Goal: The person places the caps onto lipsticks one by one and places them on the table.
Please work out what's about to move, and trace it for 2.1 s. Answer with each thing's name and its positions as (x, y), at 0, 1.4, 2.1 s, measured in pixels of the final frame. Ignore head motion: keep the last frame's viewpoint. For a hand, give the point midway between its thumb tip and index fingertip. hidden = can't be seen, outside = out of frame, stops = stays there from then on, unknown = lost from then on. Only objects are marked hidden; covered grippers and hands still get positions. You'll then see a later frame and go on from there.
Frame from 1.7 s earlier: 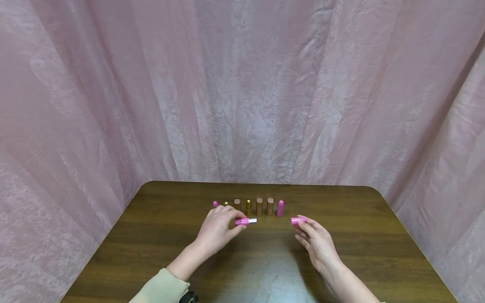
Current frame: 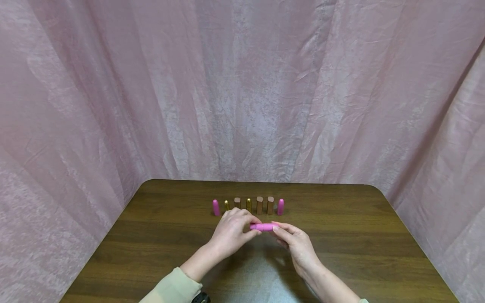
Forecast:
pink lipstick tube: (257, 227) (239, 229) (202, 211)
pink lipstick cap: (269, 227) (244, 225) (201, 204)
left hand: (258, 228) (238, 230) (201, 211)
right hand: (270, 224) (266, 227) (310, 220)

